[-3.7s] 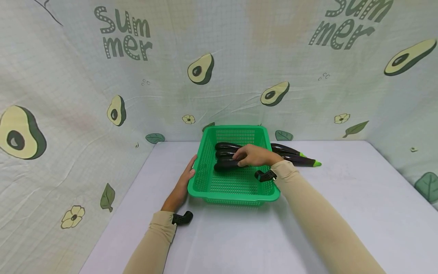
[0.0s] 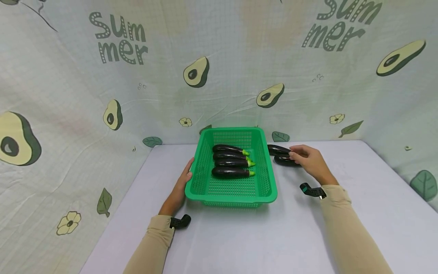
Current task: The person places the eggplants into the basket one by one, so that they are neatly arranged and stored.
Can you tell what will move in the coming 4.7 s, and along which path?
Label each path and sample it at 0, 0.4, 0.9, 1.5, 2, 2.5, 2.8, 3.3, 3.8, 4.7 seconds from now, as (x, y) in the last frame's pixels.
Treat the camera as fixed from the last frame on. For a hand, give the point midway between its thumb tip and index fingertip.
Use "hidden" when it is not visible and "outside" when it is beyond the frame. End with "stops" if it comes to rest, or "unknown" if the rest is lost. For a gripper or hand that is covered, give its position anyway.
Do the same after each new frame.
plump dark purple eggplant with green stem: (294, 161) (294, 161) (294, 161) (295, 162) (295, 161) (296, 162) (296, 162) (296, 162) (297, 157) (296, 151)
right hand: (293, 152) (300, 150) (306, 152) (304, 158) (303, 160) (303, 162) (302, 163) (303, 164) (303, 158) (303, 155)

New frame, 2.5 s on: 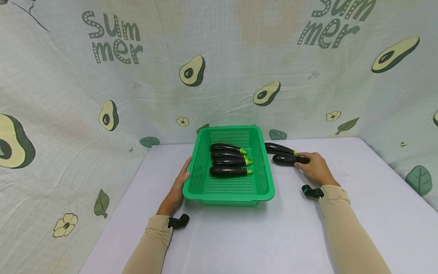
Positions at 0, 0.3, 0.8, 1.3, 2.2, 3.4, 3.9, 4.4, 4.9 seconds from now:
plump dark purple eggplant with green stem: (293, 160) (293, 160) (293, 159) (294, 154) (293, 149) (287, 146) (283, 144) (278, 143) (271, 144)
right hand: (300, 160) (299, 161) (300, 161) (300, 156) (300, 152) (293, 147) (288, 145) (284, 145) (277, 146)

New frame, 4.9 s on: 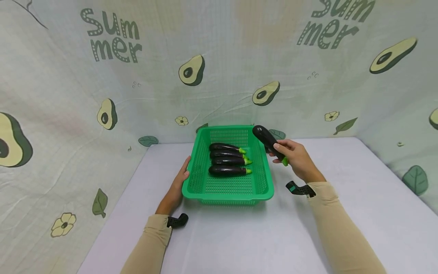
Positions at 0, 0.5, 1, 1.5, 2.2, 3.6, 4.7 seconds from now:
plump dark purple eggplant with green stem: (270, 144) (265, 142) (262, 143) (255, 148) (249, 151) (234, 154) (227, 157)
right hand: (276, 146) (272, 143) (269, 146) (263, 150) (256, 154) (241, 155) (231, 158)

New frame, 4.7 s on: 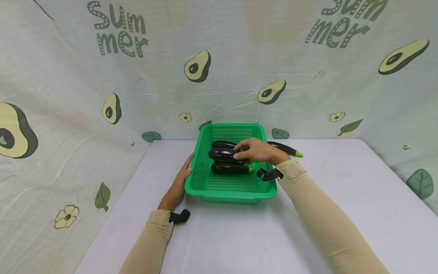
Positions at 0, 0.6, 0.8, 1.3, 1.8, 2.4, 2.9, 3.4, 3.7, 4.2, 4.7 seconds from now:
plump dark purple eggplant with green stem: (231, 155) (229, 156) (229, 156) (228, 162) (226, 170) (227, 173) stops
right hand: (235, 156) (233, 156) (233, 157) (230, 161) (227, 168) (228, 170) (229, 172) (231, 172) (231, 172) (240, 146) (276, 130)

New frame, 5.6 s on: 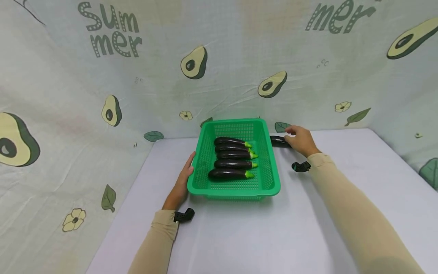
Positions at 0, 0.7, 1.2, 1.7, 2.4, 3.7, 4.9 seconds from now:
right hand: (288, 134) (285, 138) (287, 141) (289, 142) (292, 140) (299, 142) (296, 139)

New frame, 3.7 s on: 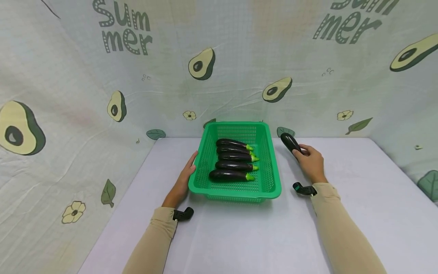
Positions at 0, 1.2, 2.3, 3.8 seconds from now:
slender dark purple eggplant with green stem: (294, 147) (293, 146) (289, 144) (282, 140)
right hand: (302, 148) (299, 144) (294, 141) (288, 138)

